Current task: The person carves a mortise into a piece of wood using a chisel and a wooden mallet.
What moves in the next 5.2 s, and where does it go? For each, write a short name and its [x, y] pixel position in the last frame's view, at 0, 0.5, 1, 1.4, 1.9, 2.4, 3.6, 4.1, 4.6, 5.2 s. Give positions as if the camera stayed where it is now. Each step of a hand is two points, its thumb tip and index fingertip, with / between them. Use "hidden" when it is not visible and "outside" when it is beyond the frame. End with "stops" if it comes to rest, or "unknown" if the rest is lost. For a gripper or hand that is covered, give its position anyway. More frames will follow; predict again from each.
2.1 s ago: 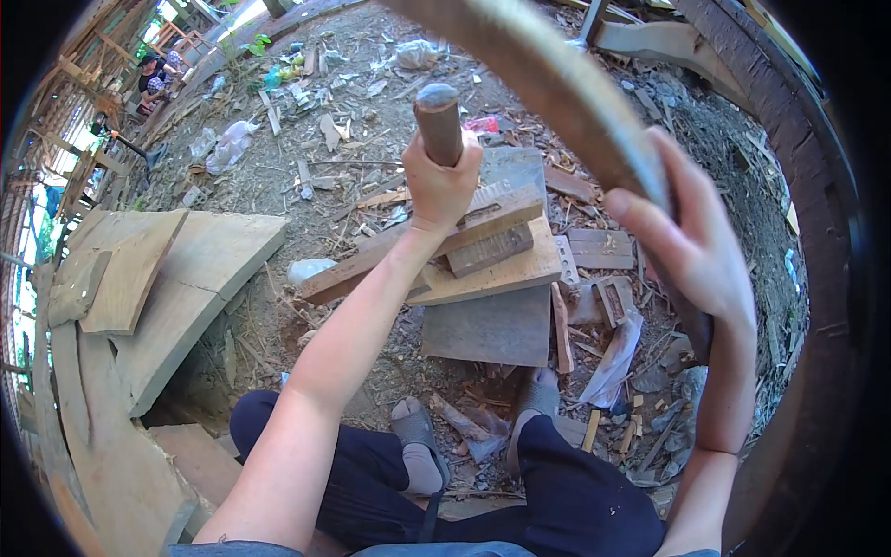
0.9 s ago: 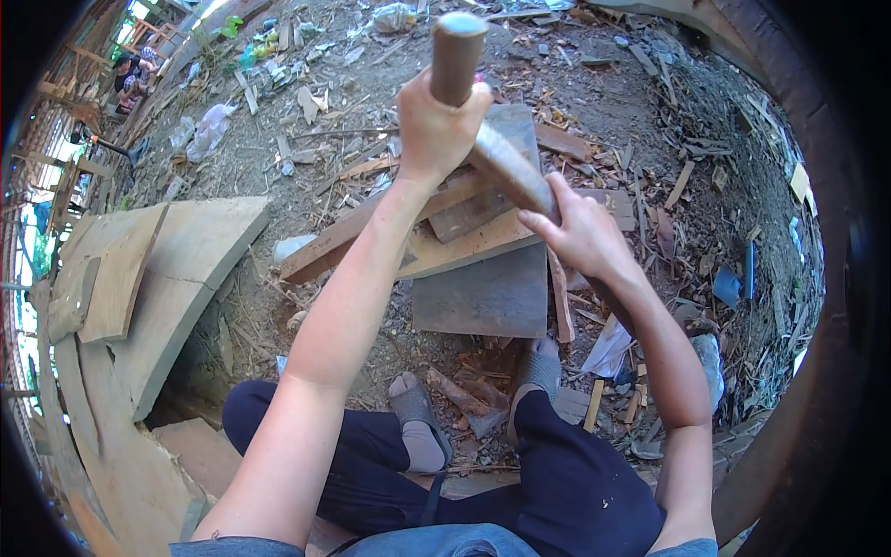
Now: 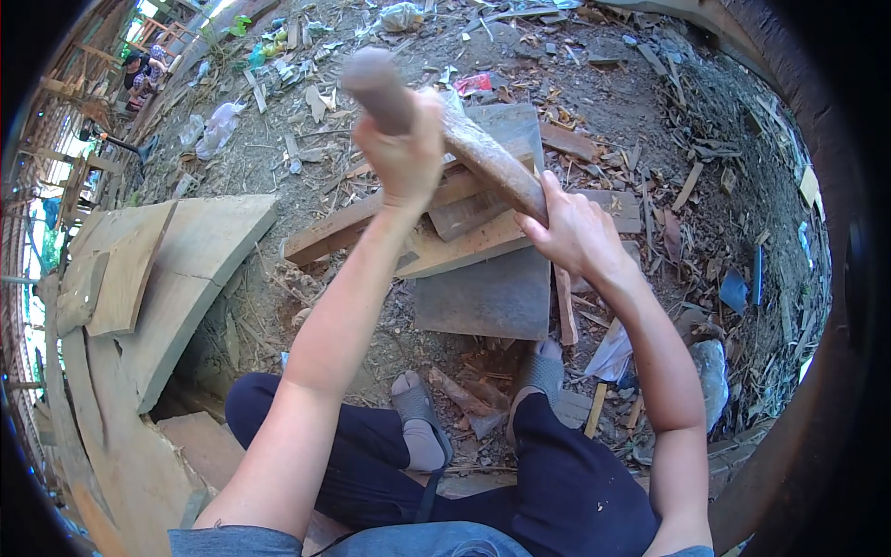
wooden-handled chisel: [401, 132] [286, 160] [396, 201] [383, 159] [439, 172] [413, 187] [418, 94] [421, 101] [457, 98] [452, 117]
curved wooden mallet club: [518, 188] [516, 192] [524, 190] [531, 187] [551, 207] [547, 212] [557, 216] [557, 218] [601, 172] [759, 138]
long wooden beam with mortise: [373, 219] [373, 219] [408, 214] [408, 221] [436, 237] [429, 239] [418, 218] stops
left hand: [427, 97]/[428, 113] [267, 129]/[275, 150] [418, 221]/[403, 189] [415, 158]/[400, 175] [470, 191]/[435, 192] [452, 198]/[429, 186] [443, 39]/[434, 74] [448, 51]/[437, 70] [490, 84]/[480, 98] [480, 99]/[475, 114]
right hand: [526, 218]/[549, 183] [529, 229]/[551, 190] [535, 223]/[555, 196] [538, 217]/[560, 192] [562, 249]/[586, 226] [556, 258]/[585, 229] [556, 257]/[575, 234] [554, 260]/[570, 235] [588, 228]/[600, 204] [747, 213]/[731, 122]

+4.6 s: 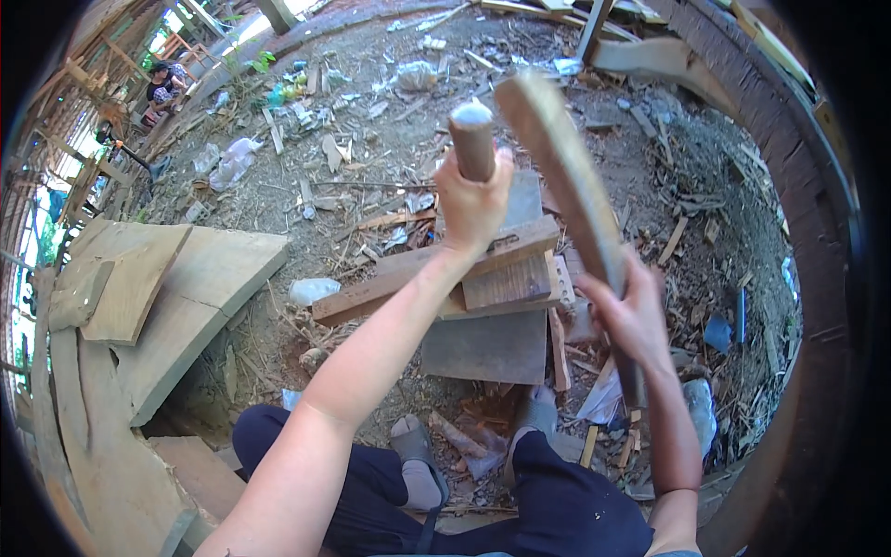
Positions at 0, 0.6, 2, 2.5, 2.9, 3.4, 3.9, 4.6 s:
wooden-handled chisel: [475, 164] [470, 181] [504, 328] [443, 173] [454, 172] [497, 170] [491, 167] [483, 221]
curved wooden mallet club: [593, 230] [707, 196] [542, 259] [562, 263] [561, 261] [732, 126] [725, 138] [559, 256]
left hand: [503, 153]/[494, 165] [495, 166]/[490, 180] [553, 318]/[529, 325] [472, 126]/[456, 145] [482, 134]/[468, 150] [521, 158]/[507, 141] [514, 146]/[505, 165] [514, 192]/[500, 202]
right hand: [582, 277]/[592, 257] [693, 250]/[690, 186] [548, 289]/[571, 268] [558, 274]/[557, 274] [559, 273]/[555, 269] [715, 148]/[694, 133] [686, 149]/[691, 116] [560, 276]/[583, 255]

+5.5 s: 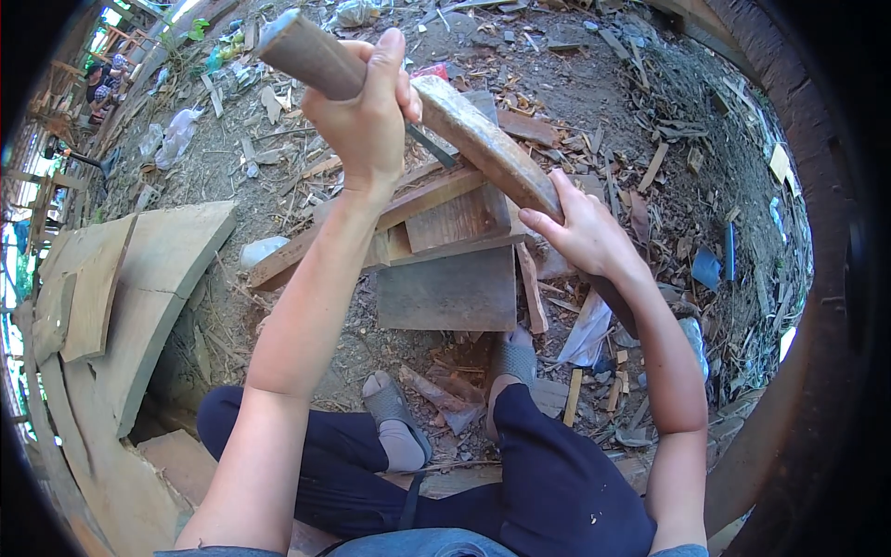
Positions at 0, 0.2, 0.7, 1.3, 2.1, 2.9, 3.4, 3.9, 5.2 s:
wooden-handled chisel: [370, 95] [376, 96] [400, 66] [429, 85] [416, 76] [482, 224] [460, 238] [356, 88] [353, 113]
curved wooden mallet club: [526, 188] [525, 188] [526, 187] [587, 106] [580, 86] [492, 159] [511, 172] [523, 185] [573, 129]
left hand: [400, 37]/[382, 58] [410, 43]/[393, 63] [442, 26]/[422, 37] [455, 56]/[445, 69] [449, 55]/[441, 63] [528, 188]/[501, 202] [520, 193]/[494, 204] [381, 34]/[366, 54] [368, 72]/[356, 87]
right hand: [528, 216]/[556, 175] [525, 215]/[554, 181] [524, 215]/[547, 195] [581, 169]/[586, 152] [579, 144]/[602, 89] [517, 218]/[543, 185] [520, 216]/[543, 186] [516, 205]/[525, 185] [572, 188]/[595, 149]

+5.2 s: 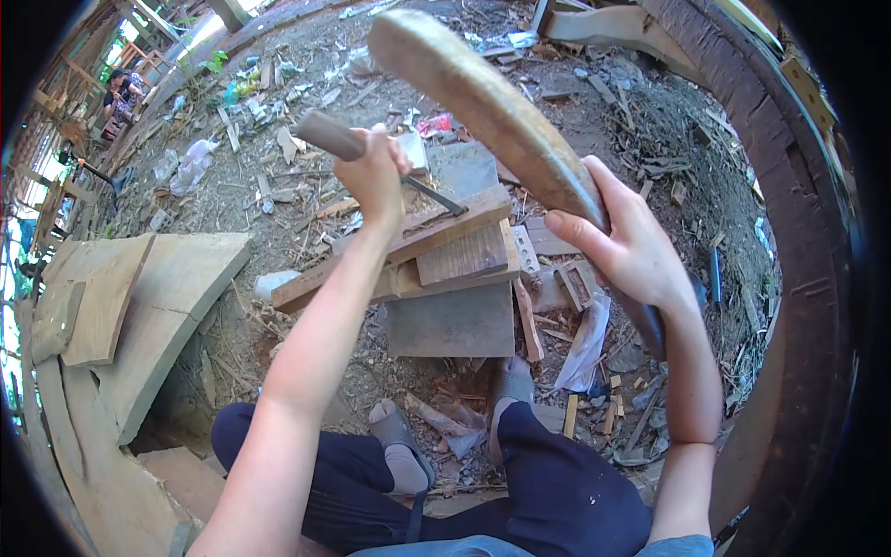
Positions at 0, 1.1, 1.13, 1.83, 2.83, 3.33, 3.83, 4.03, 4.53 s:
wooden-handled chisel: [376, 160] [358, 144] [358, 147] [396, 132] [416, 124] [428, 130] [458, 127] [462, 122] [437, 110]
curved wooden mallet club: [554, 174] [523, 235] [524, 235] [524, 232] [523, 230] [586, 94] [607, 42] [635, 41] [538, 202]
left hand: [389, 125]/[379, 138] [394, 102]/[378, 103] [372, 96]/[362, 97] [335, 73]/[381, 83] [399, 50]/[412, 83] [448, 110]/[431, 97] [480, 106]/[472, 124] [486, 108]/[474, 114] [456, 84]/[453, 95]
right hand: [553, 221]/[573, 189] [523, 263]/[538, 244] [522, 263]/[536, 243] [525, 260]/[534, 246] [525, 260]/[532, 247] [590, 158]/[588, 150] [587, 67]/[596, 34] [569, 75]/[579, 45] [535, 224]/[542, 222]

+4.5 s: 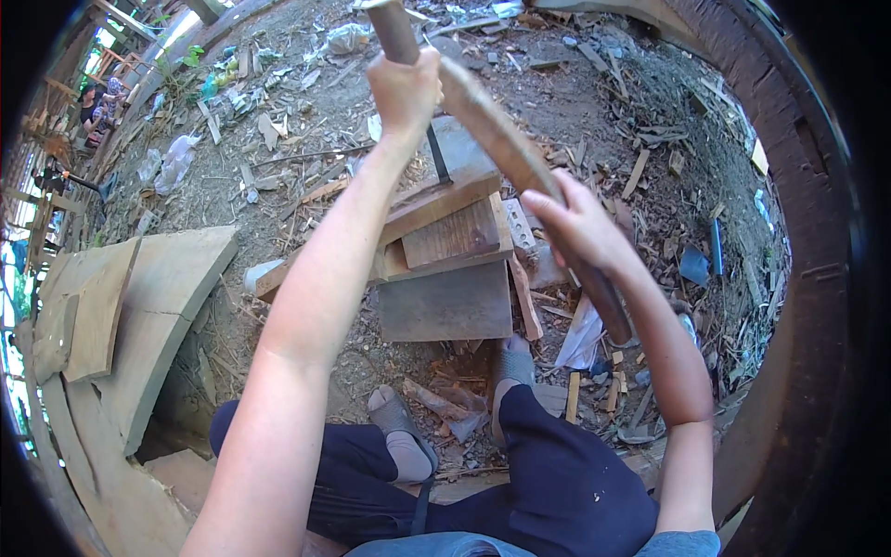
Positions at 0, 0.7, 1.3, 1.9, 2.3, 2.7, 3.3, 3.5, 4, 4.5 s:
wooden-handled chisel: [414, 81] [380, 112] [365, 91] [405, 91] [436, 104] [418, 106] [410, 84] [413, 95] [412, 99] [349, 149]
curved wooden mallet club: [529, 174] [501, 205] [499, 206] [518, 201] [713, 7] [696, 28] [506, 196] [500, 201] [502, 201] [502, 217]
left hand: [434, 52]/[430, 64] [384, 81]/[378, 87] [374, 43]/[361, 55] [423, 57]/[411, 62] [461, 88]/[444, 75] [455, 86]/[441, 90] [433, 56]/[425, 67] [418, 47]/[414, 57] [426, 45]/[415, 56] [338, 117]/[333, 126]
right hand: [527, 199]/[534, 196] [507, 240]/[533, 221] [506, 246]/[532, 214] [519, 226]/[524, 215] [675, 2]/[662, 3] [645, 51]/[643, 26] [510, 221]/[526, 200] [508, 241]/[536, 213] [514, 245]/[543, 219] [516, 261]/[543, 232]

